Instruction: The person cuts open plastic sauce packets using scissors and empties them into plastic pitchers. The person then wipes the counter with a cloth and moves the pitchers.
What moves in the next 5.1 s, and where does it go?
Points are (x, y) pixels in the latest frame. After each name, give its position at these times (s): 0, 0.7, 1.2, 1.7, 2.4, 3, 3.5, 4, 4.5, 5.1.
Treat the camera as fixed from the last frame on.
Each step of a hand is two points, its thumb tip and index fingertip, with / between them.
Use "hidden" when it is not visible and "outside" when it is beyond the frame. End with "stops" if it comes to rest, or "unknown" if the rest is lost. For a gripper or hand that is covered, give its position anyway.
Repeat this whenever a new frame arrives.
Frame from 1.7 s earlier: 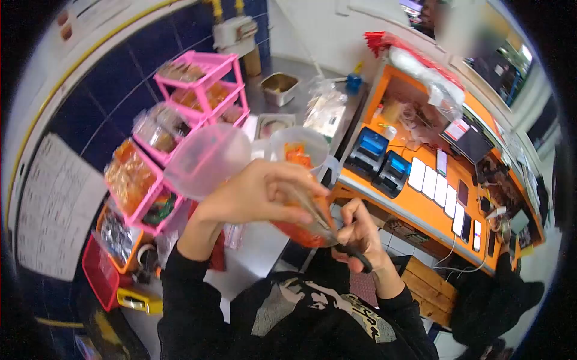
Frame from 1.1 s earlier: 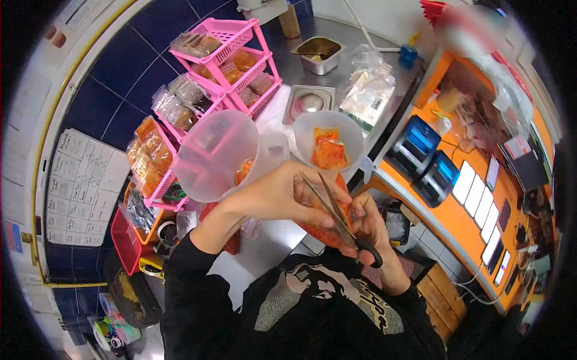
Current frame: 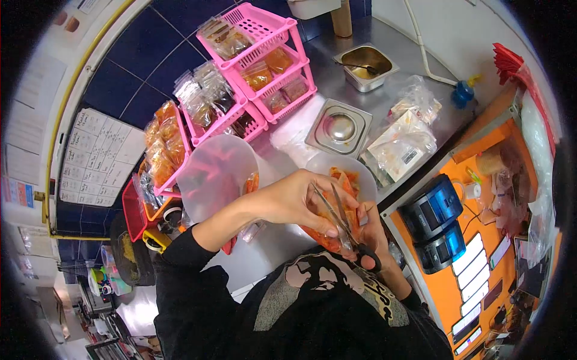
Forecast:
black-handled scissors: (348, 234) (347, 234) (345, 237) (348, 236) (406, 187) (401, 180) (405, 188) (385, 196) (522, 314) (518, 290)
joined orange sauce packets: (335, 225) (339, 229) (344, 232) (348, 230) (338, 196) stops
joined orange sauce packets: hidden hidden hidden hidden hidden (272, 196) (267, 189) (247, 189) (229, 197) hidden
left hand: (334, 231)/(352, 205) (339, 240)/(354, 219) (334, 243)/(355, 223) (336, 243)/(353, 221) (235, 189)/(237, 180) (264, 182)/(268, 177) (259, 194)/(261, 179) (238, 192)/(239, 189) (225, 194)/(219, 195) (272, 165)/(264, 167)
right hand: (364, 262)/(359, 214) (351, 254)/(359, 213) (342, 258)/(358, 214) (349, 255)/(366, 211) (408, 199)/(406, 188) (398, 190)/(402, 177) (400, 198)/(402, 187) (369, 211)/(380, 201) (524, 293)/(526, 306) (520, 280)/(523, 289)

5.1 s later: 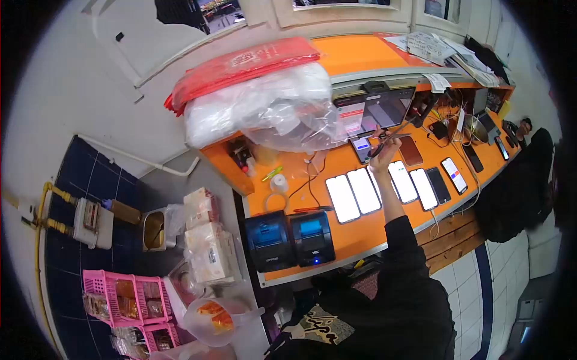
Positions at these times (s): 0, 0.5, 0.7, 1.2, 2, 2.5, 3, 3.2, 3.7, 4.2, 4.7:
black-handled scissors: (389, 139) (349, 157) (351, 153) (349, 157) (295, 298) (298, 270) (343, 159) (344, 157) (345, 159) (314, 248) outside
left hand: (167, 349)/(170, 352) (169, 339)/(169, 341) (168, 339)/(169, 341) (168, 346)/(167, 347) outside outside outside outside outside outside outside
right hand: (375, 138)/(389, 130) (351, 163)/(350, 152) (348, 159)/(351, 148) (346, 166)/(350, 153) (299, 308)/(298, 296) (312, 279)/(304, 270) (345, 162)/(343, 153) (343, 153)/(342, 143) (344, 158)/(343, 149) (307, 245)/(307, 231) outside

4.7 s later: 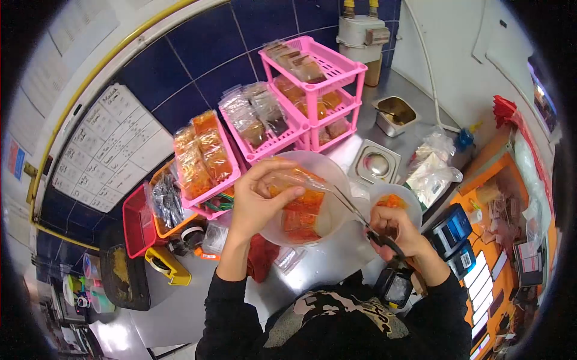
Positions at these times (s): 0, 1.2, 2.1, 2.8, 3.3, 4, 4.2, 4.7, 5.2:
black-handled scissors: (363, 222) (345, 214) (348, 232) (370, 245) (436, 221) (452, 207) (449, 208) (443, 209) (421, 226)
joined orange sauce packets: (298, 192) (308, 193) (320, 203) (355, 236) (388, 220) stops
joined orange sauce packets: hidden hidden hidden hidden hidden (302, 215) (302, 215) (301, 219) (318, 202)
left hand: (299, 189)/(294, 162) (305, 201)/(308, 175) (315, 221)/(322, 199) (360, 254)/(374, 228) (422, 222)/(429, 201) (302, 201)/(302, 199) (310, 207)/(313, 206) (313, 213)/(314, 211) (303, 203)/(307, 193)
right hand: (380, 255)/(374, 227) (363, 245)/(352, 218) (353, 249)/(362, 211) (370, 266)/(380, 219) (444, 230)/(445, 200) (444, 220)/(451, 211) (441, 217)/(448, 210) (435, 215)/(442, 208) (426, 241)/(416, 221)

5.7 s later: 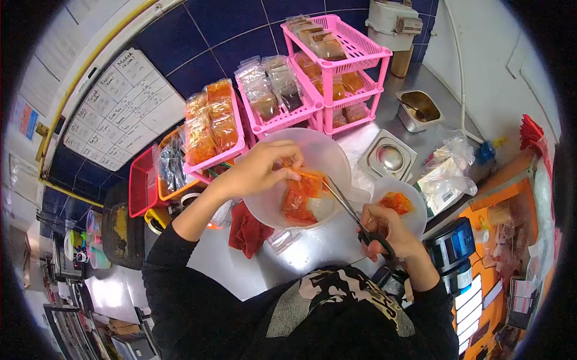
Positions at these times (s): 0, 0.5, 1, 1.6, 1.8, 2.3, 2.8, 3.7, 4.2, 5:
black-handled scissors: (357, 221) (356, 206) (349, 206) (347, 205) (349, 207) (350, 210) (349, 212) (356, 208) (357, 222) (408, 251)
joined orange sauce packets: (308, 182) (316, 177) (298, 181) (299, 184) (298, 183) (303, 192) (305, 195) (326, 194) (333, 208) (384, 230)
left hand: (293, 174)/(294, 163) (301, 172)/(291, 148) (304, 169)/(302, 151) (303, 182)/(308, 155) (304, 182)/(308, 153) (308, 192)/(315, 163) (315, 194)/(323, 170) (329, 200)/(341, 172) (332, 218)/(340, 187) (401, 260)/(422, 228)
right hand: (364, 249)/(366, 228) (371, 233)/(364, 213) (363, 237)/(362, 212) (355, 239)/(360, 212) (363, 239)/(363, 213) (354, 245)/(360, 216) (365, 250)/(360, 218) (367, 236)/(363, 201) (370, 248)/(362, 184) (416, 268)/(411, 185)

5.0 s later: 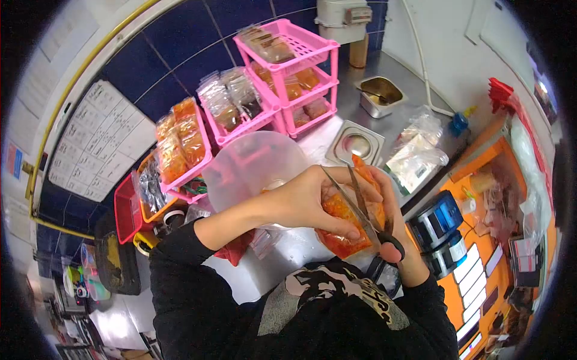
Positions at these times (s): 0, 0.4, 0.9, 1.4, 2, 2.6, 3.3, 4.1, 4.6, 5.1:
black-handled scissors: (370, 228) (406, 239) (408, 235) (400, 223) (436, 211) (424, 187) (438, 196) (354, 231) (306, 194) (305, 192)
joined orange sauce packets: (352, 214) (375, 225) (379, 224) (374, 232) (359, 203) (359, 203) (359, 203) (359, 203) hidden hidden
joined orange sauce packets: hidden hidden hidden hidden hidden (279, 222) (280, 220) (255, 164) (246, 157) (259, 166)
left hand: (358, 236)/(376, 201) (401, 247)/(420, 211) (402, 243)/(423, 209) (392, 249)/(413, 219) (344, 202)/(348, 185) (284, 206)/(284, 202) (285, 215)/(286, 211) (250, 158)/(246, 152) (241, 134)/(243, 133) (263, 169)/(261, 134)
right hand: (376, 242)/(365, 163) (433, 263)/(408, 178) (426, 265)/(413, 182) (418, 253)/(403, 178) (434, 220)/(445, 185) (415, 197)/(433, 176) (433, 199)/(445, 186) (341, 252)/(351, 219) (315, 232)/(316, 199) (317, 222)/(316, 197)

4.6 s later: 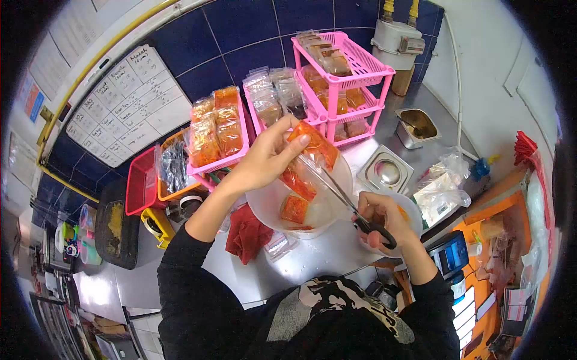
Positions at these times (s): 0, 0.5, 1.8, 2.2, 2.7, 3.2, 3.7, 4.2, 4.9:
black-handled scissors: (354, 211) (355, 208) (355, 211) (357, 210) (357, 214) (362, 224) (384, 244) (417, 263) (447, 249)
joined orange sauce packets: (307, 162) (319, 173) (329, 179) (329, 185) (333, 187) (336, 197) (373, 223) (414, 244) (414, 226)
left hand: (307, 137)/(307, 137) (323, 178)/(325, 143) (333, 199)/(333, 144) (332, 197)/(340, 173) (334, 204)/(349, 179) (341, 214)/(353, 188) (374, 244)/(391, 217) (412, 270)/(429, 247) (421, 244)/(432, 219)
right hand: (358, 248)/(361, 217) (364, 239)/(361, 214) (354, 241)/(363, 218) (358, 238)/(364, 212) (356, 242)/(372, 207) (359, 250)/(375, 207) (395, 271)/(393, 221) (414, 283)/(417, 225) (450, 273)/(446, 244)

